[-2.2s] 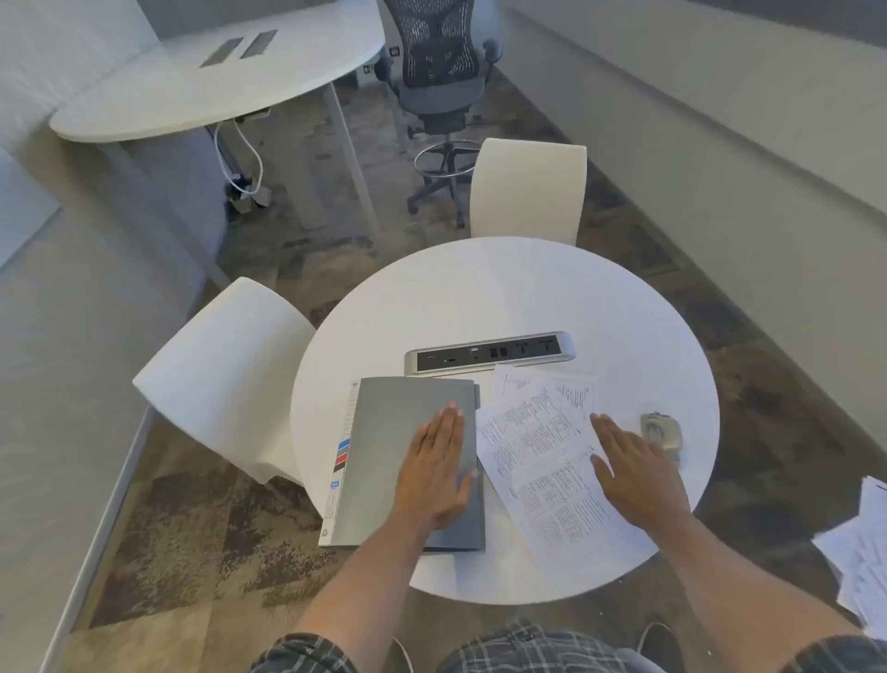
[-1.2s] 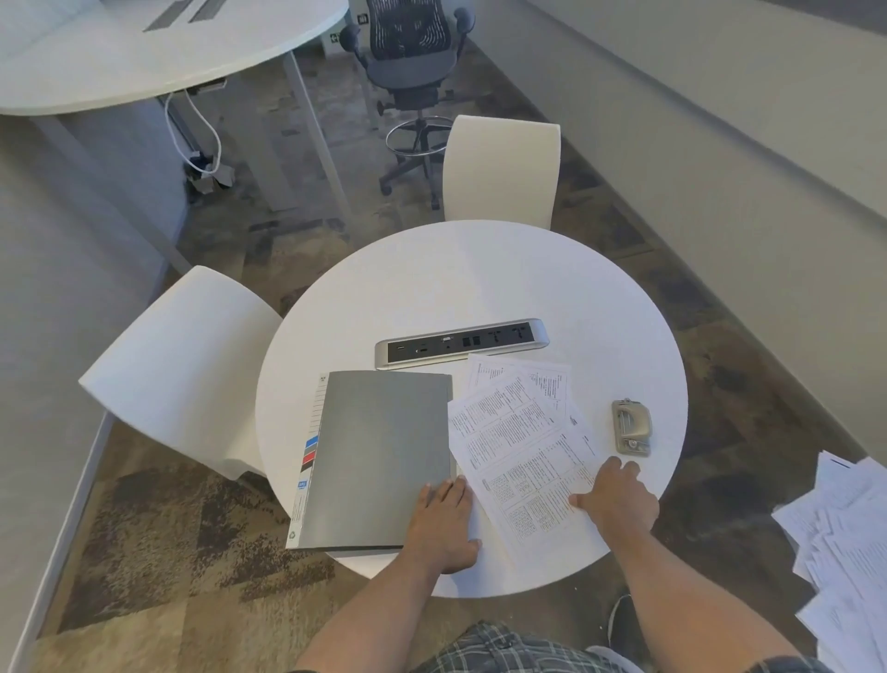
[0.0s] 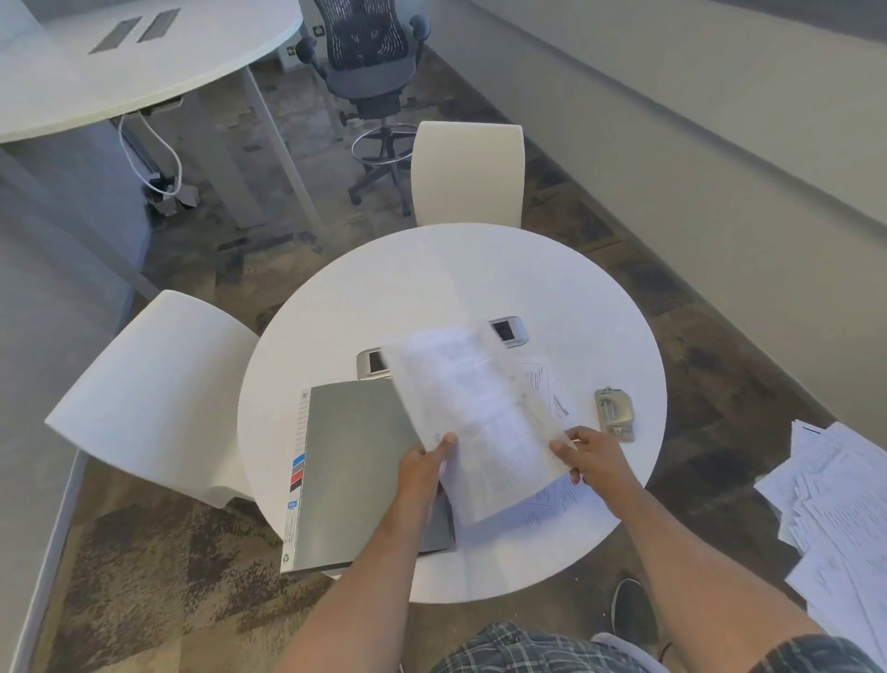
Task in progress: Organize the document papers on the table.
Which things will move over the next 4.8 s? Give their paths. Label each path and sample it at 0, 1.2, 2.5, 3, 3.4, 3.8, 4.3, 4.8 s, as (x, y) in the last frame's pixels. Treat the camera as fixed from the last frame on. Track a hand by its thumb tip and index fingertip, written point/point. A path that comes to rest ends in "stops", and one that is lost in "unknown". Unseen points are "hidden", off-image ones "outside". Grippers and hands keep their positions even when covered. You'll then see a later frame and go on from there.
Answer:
printed paper sheets: (474, 419) (440, 467) (473, 482) (480, 480) (480, 479) (476, 478) (468, 456) (485, 413)
printed paper sheet: hidden (509, 414) (513, 399) (504, 390) (506, 384) (507, 384) (536, 410) hidden
left hand: (458, 436)/(452, 447) (426, 489)/(422, 478) (446, 497)/(448, 488) (442, 496)/(447, 486) (447, 499)/(448, 486) (443, 499)/(446, 485) (431, 476)/(433, 464) (449, 440)/(447, 425)
right hand: (556, 442)/(559, 451) (523, 489)/(566, 465) (545, 393)/(552, 368) (534, 402)/(546, 353) (533, 404)/(548, 361) (550, 376)/(542, 365) (542, 356)/(539, 354) (520, 359)/(511, 349)

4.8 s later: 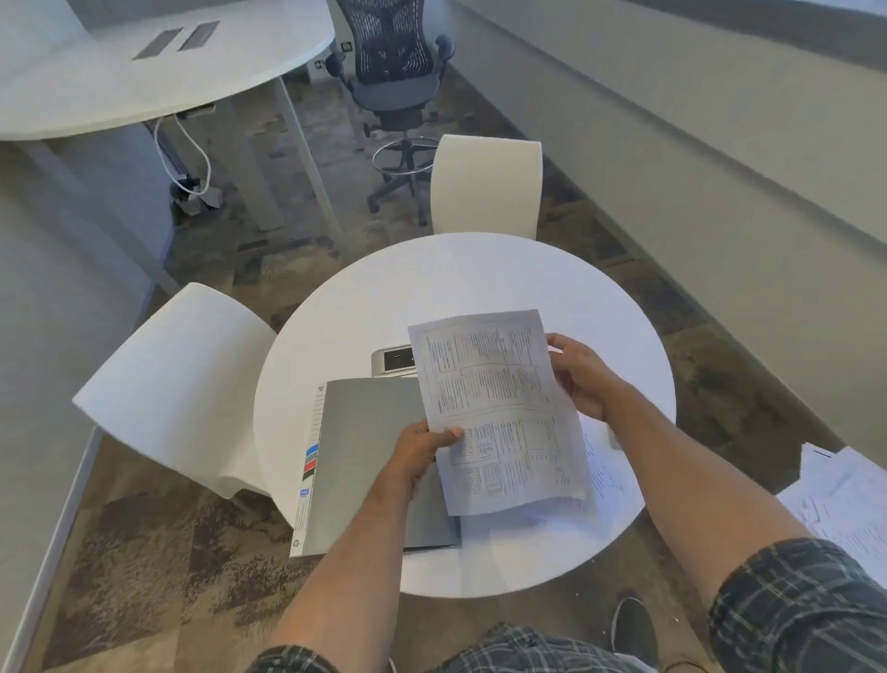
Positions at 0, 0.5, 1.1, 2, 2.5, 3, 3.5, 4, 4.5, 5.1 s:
printed paper sheets: (496, 412) (499, 417) (490, 395) (480, 453) (468, 463) (467, 456) (489, 449) (478, 429) (493, 445) (495, 391)
paper sheet with diagrams: (596, 497) (596, 497) (596, 497) (596, 497) (560, 450) (553, 453) (565, 439) (532, 365) hidden hidden
left hand: (461, 437)/(459, 423) (458, 433)/(459, 426) (472, 421)/(457, 395) (440, 455)/(437, 446) (433, 466)/(430, 457) (429, 463)/(427, 454) (447, 456)/(450, 443) (443, 447)/(446, 435) (452, 446)/(444, 429) (481, 431)/(465, 402)
right hand: (533, 361)/(524, 352) (529, 330)/(522, 324) (528, 415)/(527, 398) (565, 472)/(585, 454) (574, 496)/(610, 461) (564, 477)/(589, 468) (540, 422)/(531, 413) (524, 431)/(508, 415) (531, 408)/(522, 400) (530, 413)/(531, 394)

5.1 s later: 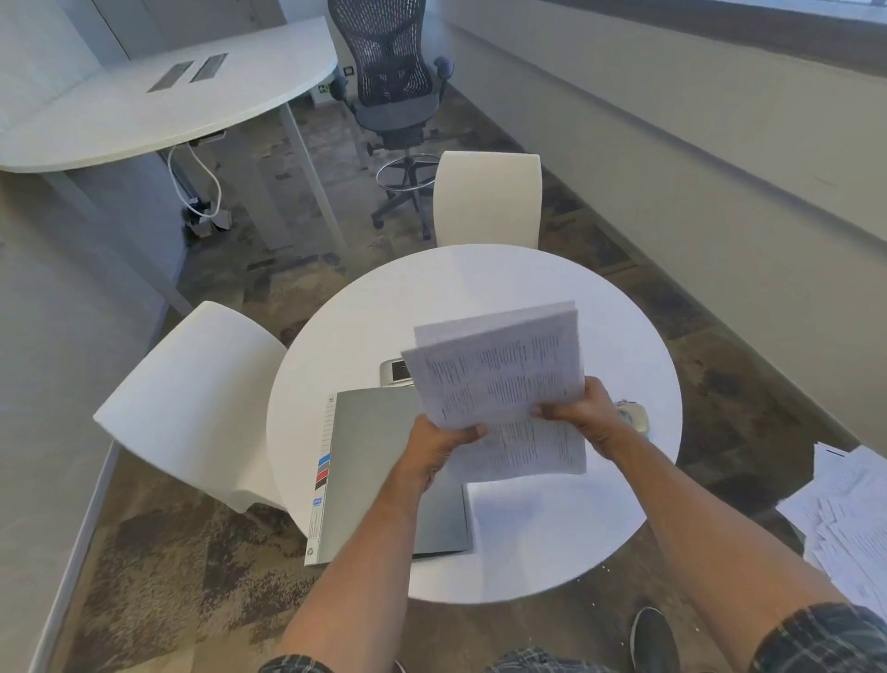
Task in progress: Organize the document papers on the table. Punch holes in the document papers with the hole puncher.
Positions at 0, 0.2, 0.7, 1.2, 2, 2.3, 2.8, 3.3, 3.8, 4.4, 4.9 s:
printed paper sheets: (500, 395) (504, 398) (515, 435) (516, 436) (517, 462) (515, 461) (524, 460) (538, 455) (539, 455) (528, 379) (525, 412)
gray metal hole puncher: (632, 418) (632, 418) (632, 418) (632, 418) (621, 406) (621, 412) (604, 416) (598, 416) (598, 415) (590, 389) (590, 389)
left hand: (488, 435)/(472, 406) (489, 427)/(473, 405) (482, 464)/(481, 451) (465, 454)/(463, 465) (466, 476)/(470, 483) (466, 477)/(467, 484) (475, 475)/(479, 478) (491, 464)/(485, 468) (499, 460)/(490, 462) (480, 418)/(477, 403) (495, 438)/(489, 426)
right hand: (535, 416)/(536, 397) (536, 411)/(538, 394) (542, 449)/(542, 429) (550, 448)/(549, 433) (614, 421)/(624, 410) (628, 423)/(633, 416) (621, 426)/(621, 409) (612, 427)/(619, 407) (612, 426)/(616, 405) (554, 377)/(561, 363) (552, 420)/(552, 409)

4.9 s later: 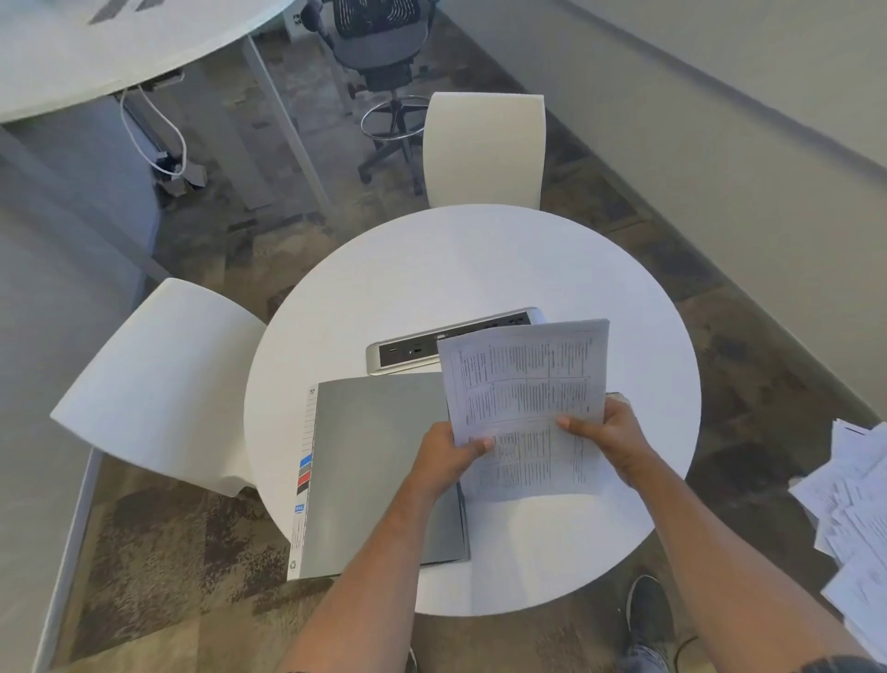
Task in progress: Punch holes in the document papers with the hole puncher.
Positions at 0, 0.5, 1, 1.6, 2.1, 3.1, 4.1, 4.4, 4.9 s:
printed paper sheets: (528, 411) (525, 456) (522, 451) (524, 446) (535, 445) stops
gray metal hole puncher: (618, 402) (618, 402) (618, 402) (603, 404) (602, 402) (591, 413) (594, 422) stops
left hand: (494, 441)/(487, 425) (479, 461)/(474, 468) (469, 456)/(465, 468) (465, 459)/(465, 463) (473, 453)/(473, 459) stops
right hand: (559, 421)/(559, 406) (567, 447)/(572, 432) (626, 405)/(641, 391) (617, 408)/(613, 426) (614, 408)/(611, 428) (604, 416)/(600, 425) (594, 420)/(624, 432) (608, 428)/(629, 430) (596, 424)/(610, 430)

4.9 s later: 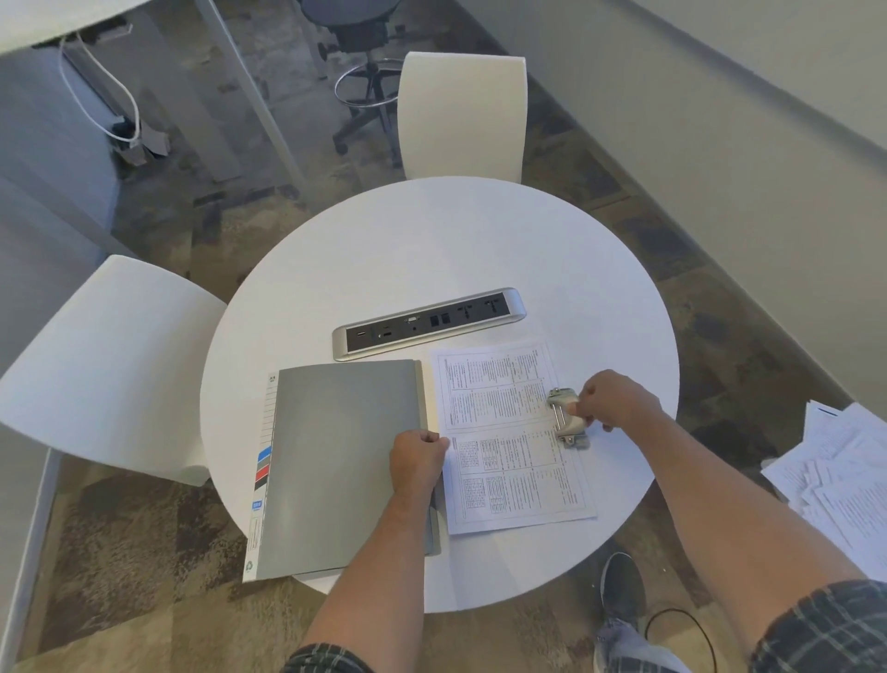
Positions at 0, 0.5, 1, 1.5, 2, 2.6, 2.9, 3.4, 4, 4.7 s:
gray metal hole puncher: (568, 418) (580, 414) (571, 415) (572, 415) (572, 415) (598, 411) stops
left hand: (446, 440)/(445, 449) (448, 442)/(448, 451) (447, 442)/(448, 451) (446, 441)/(447, 451) (446, 441)/(447, 448) (445, 445)/(445, 453) (444, 447)/(444, 457) (445, 436)/(446, 445) (489, 428)/(483, 429) (489, 443)/(484, 449)
right hand: (572, 411)/(586, 418) (599, 408)/(602, 416) (568, 409)/(575, 405) (572, 409)/(599, 430) (572, 407)/(590, 419) (610, 405)/(619, 422) (613, 397)/(623, 402) (542, 460)/(535, 450) (484, 443)/(486, 410) (530, 444)/(513, 420)

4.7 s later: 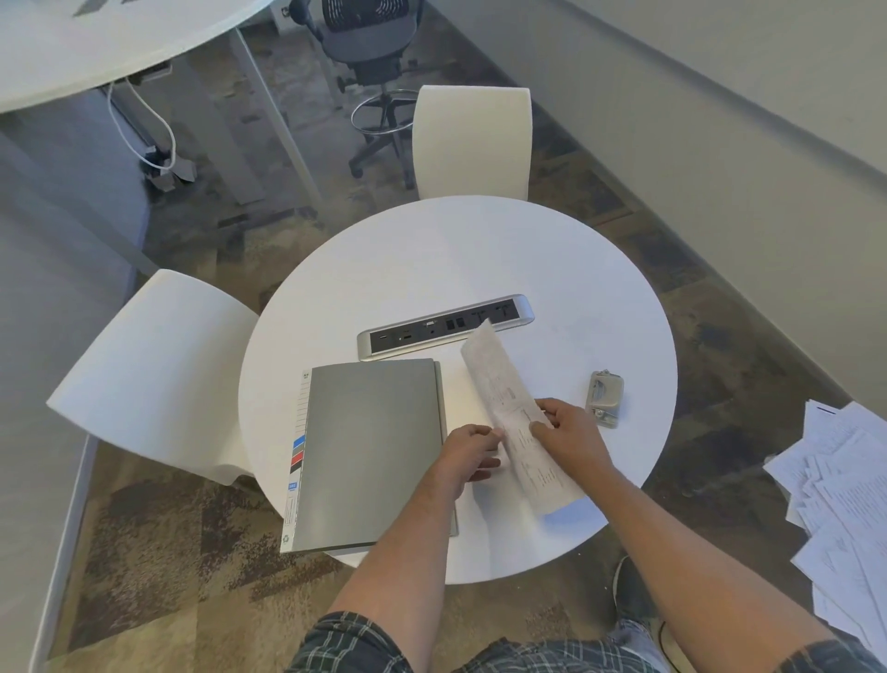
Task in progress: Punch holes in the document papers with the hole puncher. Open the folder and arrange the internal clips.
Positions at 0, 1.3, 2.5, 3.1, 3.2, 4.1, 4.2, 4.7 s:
printed paper sheets: (516, 419) (538, 436) stops
gray ring binder folder: (366, 452) (368, 452) (356, 451) (306, 469) (307, 470) (316, 472) stops
left hand: (502, 429)/(497, 436) (432, 539)/(415, 459) (294, 462)/(295, 438) (105, 541)/(74, 535) (108, 555)/(77, 540) (308, 508)/(312, 478) (311, 507)/(316, 476) (324, 511)/(324, 487)
right hand: (539, 427)/(523, 407) (456, 484)/(442, 442) (464, 475)/(440, 450) (427, 484)/(418, 457) (423, 485)/(413, 457) (354, 480)/(374, 456) (345, 488)/(353, 458) (340, 492)/(329, 480)

